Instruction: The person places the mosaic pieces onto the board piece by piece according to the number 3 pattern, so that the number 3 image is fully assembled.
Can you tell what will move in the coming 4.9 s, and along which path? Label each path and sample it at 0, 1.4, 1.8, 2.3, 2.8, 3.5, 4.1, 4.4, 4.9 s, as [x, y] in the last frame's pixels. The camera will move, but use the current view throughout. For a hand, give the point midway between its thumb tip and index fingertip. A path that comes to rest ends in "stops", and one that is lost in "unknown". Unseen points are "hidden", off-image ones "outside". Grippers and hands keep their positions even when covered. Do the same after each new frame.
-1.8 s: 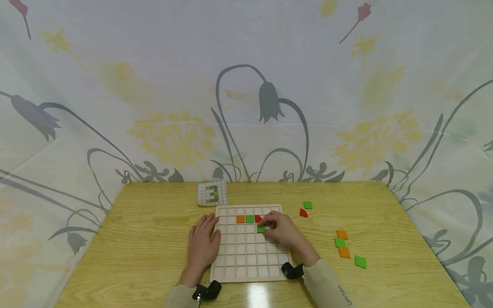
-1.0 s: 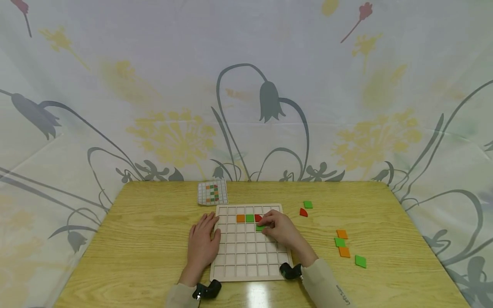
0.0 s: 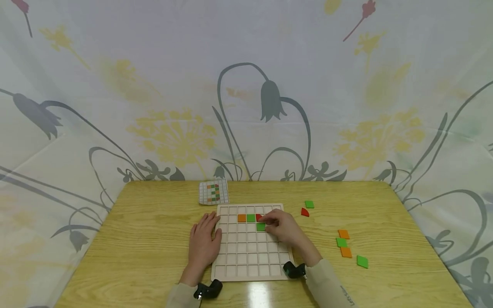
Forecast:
orange square tile: [344, 234] [344, 234] [344, 234] [344, 234] [344, 234] [346, 231] [339, 227] [331, 227] [315, 229]
right hand: [264, 224] [330, 219] [342, 226] [342, 231] [343, 233] [343, 231] [335, 228] [327, 227] [313, 228]

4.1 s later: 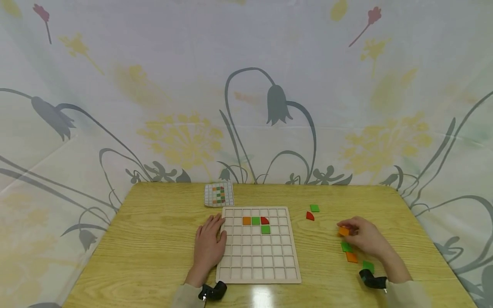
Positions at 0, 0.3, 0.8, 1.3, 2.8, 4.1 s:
orange square tile: [344, 231] [336, 230] [320, 232] [300, 233] [267, 239] [266, 239]
right hand: [340, 232] [333, 231] [318, 231] [299, 233] [267, 239] [267, 239]

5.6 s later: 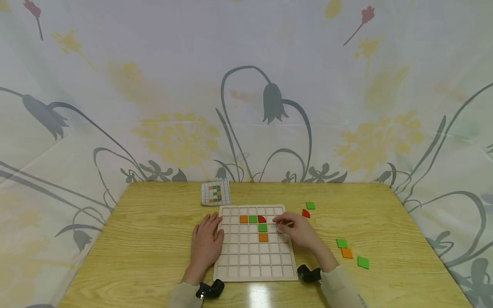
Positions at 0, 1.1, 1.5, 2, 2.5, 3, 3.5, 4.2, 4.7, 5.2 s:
green square tile: [310, 205] [310, 205] [310, 205] [311, 205] [311, 207] [312, 208] [312, 206] [307, 206] [300, 210] [292, 214]
right hand: [277, 223] [310, 209] [312, 205] [312, 205] [312, 207] [312, 208] [312, 206] [308, 206] [300, 209] [291, 214]

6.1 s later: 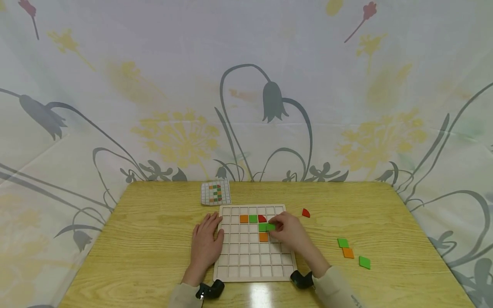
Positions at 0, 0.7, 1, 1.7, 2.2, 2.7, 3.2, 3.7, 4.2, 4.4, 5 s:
green square tile: [270, 227] [257, 233] [255, 235] stops
right hand: [271, 228] [259, 234] [257, 236] [255, 237] [256, 236] [261, 230] [275, 224] [291, 222] [315, 223] [325, 225] [341, 236]

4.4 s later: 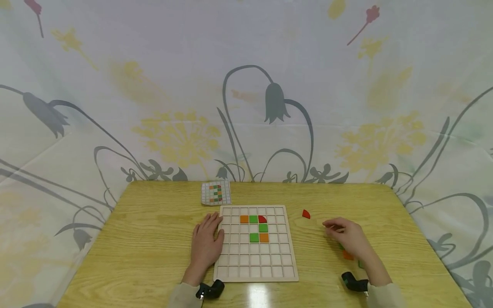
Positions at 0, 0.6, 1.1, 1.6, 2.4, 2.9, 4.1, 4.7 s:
green square tile: [341, 246] [341, 246] [341, 242] [337, 238] [310, 235] [296, 236] [266, 246] [265, 248]
right hand: [325, 226] [341, 237] [335, 240] [333, 236] [309, 236] [296, 237] [267, 246] [265, 249]

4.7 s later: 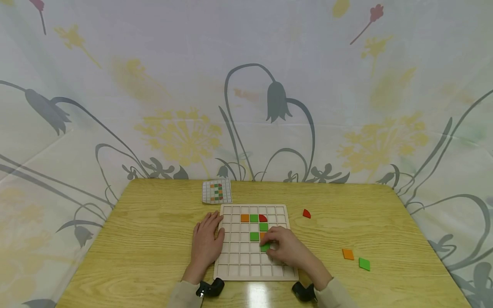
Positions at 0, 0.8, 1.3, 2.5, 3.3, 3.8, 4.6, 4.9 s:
right hand: [266, 248] [271, 242] [284, 228] [305, 212] [306, 211] [305, 212] [301, 216] [296, 221]

